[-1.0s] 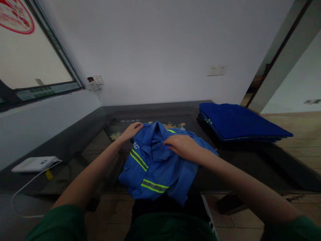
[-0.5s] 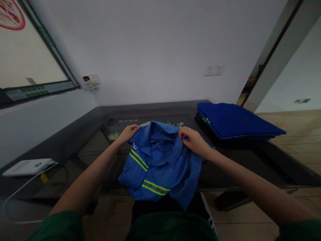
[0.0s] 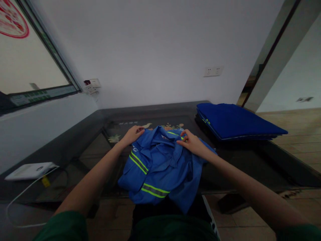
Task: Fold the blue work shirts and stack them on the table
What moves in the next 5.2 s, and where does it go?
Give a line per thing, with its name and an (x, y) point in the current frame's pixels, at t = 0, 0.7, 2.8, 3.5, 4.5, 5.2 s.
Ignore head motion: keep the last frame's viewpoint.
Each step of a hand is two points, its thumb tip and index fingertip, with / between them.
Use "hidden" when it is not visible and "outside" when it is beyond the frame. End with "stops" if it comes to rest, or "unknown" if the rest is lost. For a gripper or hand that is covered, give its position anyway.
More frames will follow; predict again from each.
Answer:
blue work shirt with reflective stripes: (161, 167) (163, 170) (148, 150) (154, 159) stops
left hand: (145, 131)/(145, 129) (145, 134)/(145, 136) unknown
right hand: (179, 142)/(181, 137) (187, 154)/(187, 151) (176, 77)/(180, 81) (158, 129)/(156, 129) (159, 129)/(158, 128) (159, 126)/(157, 126)

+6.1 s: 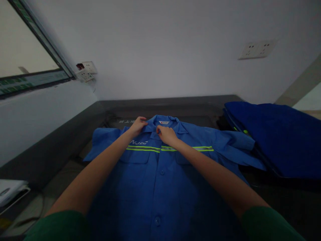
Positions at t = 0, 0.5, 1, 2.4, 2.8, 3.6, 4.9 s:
blue work shirt with reflective stripes: (161, 186) (162, 183) (162, 182) (162, 182) (162, 182) (163, 181) (164, 179)
left hand: (148, 125)/(149, 122) (157, 120)/(155, 116) (153, 118)/(153, 117) (153, 116)/(153, 117) (154, 119)/(155, 116) (158, 132)/(157, 123) (157, 127)/(155, 120)
right hand: (160, 134)/(156, 133) (174, 118)/(173, 117) (178, 119)/(176, 118) (174, 115)/(175, 114) (177, 116)/(176, 114) (169, 130)/(171, 121) (169, 125)/(173, 120)

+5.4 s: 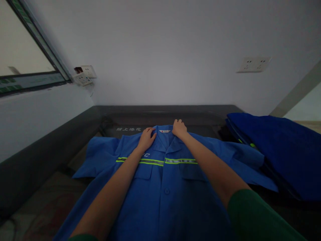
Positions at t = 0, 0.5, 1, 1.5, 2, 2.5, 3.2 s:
left hand: (155, 133)/(156, 129) (156, 133)/(156, 129) (153, 133)/(152, 126) (155, 135)/(155, 129) (149, 134)/(153, 129) (103, 137)/(102, 134) (85, 142)/(83, 135)
right hand: (175, 128)/(177, 122) (177, 122)/(175, 124) (155, 128)/(156, 124) (157, 125)/(154, 125) (153, 129)/(152, 126) (149, 139)/(150, 132) (148, 139)/(150, 132)

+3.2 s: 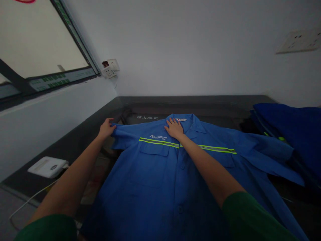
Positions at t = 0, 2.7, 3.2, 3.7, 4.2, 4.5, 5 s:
blue work shirt with reflective stripes: (182, 177) (192, 230) (174, 171) (170, 173) (171, 175) (172, 178) (176, 174)
left hand: (115, 125)/(113, 120) (157, 208)/(165, 187) (201, 127)/(202, 121) (196, 124)/(195, 119) (192, 123)/(191, 117) (227, 127)/(229, 123) (251, 126)/(249, 126)
right hand: (165, 127)/(167, 121) outside (266, 159)/(265, 148) (261, 155)/(258, 138) (270, 157)/(273, 151) (271, 171)/(271, 156) (288, 165)/(280, 152)

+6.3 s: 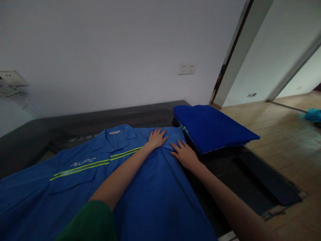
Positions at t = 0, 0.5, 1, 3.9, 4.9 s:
blue work shirt with reflective stripes: (105, 199) (107, 198) (107, 195) (110, 215) (126, 201)
left hand: (167, 137)/(166, 131) (167, 137)/(168, 131) (166, 136)/(167, 130) outside outside
right hand: (171, 151)/(171, 143) (173, 139)/(172, 134) (172, 136)/(174, 130) (114, 136)/(108, 135) (132, 144)/(124, 147)

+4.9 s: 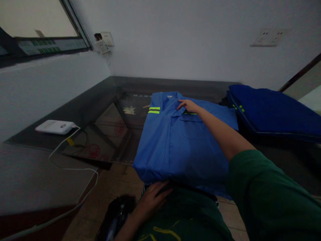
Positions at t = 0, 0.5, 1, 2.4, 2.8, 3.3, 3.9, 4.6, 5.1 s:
right hand: (186, 106)/(177, 108) (164, 135)/(165, 119) (172, 136)/(165, 132) (163, 181)/(165, 167) (171, 189)/(172, 173) (168, 192)/(166, 184) (167, 198)/(160, 193) (163, 204)/(160, 209) (177, 208)/(168, 197)

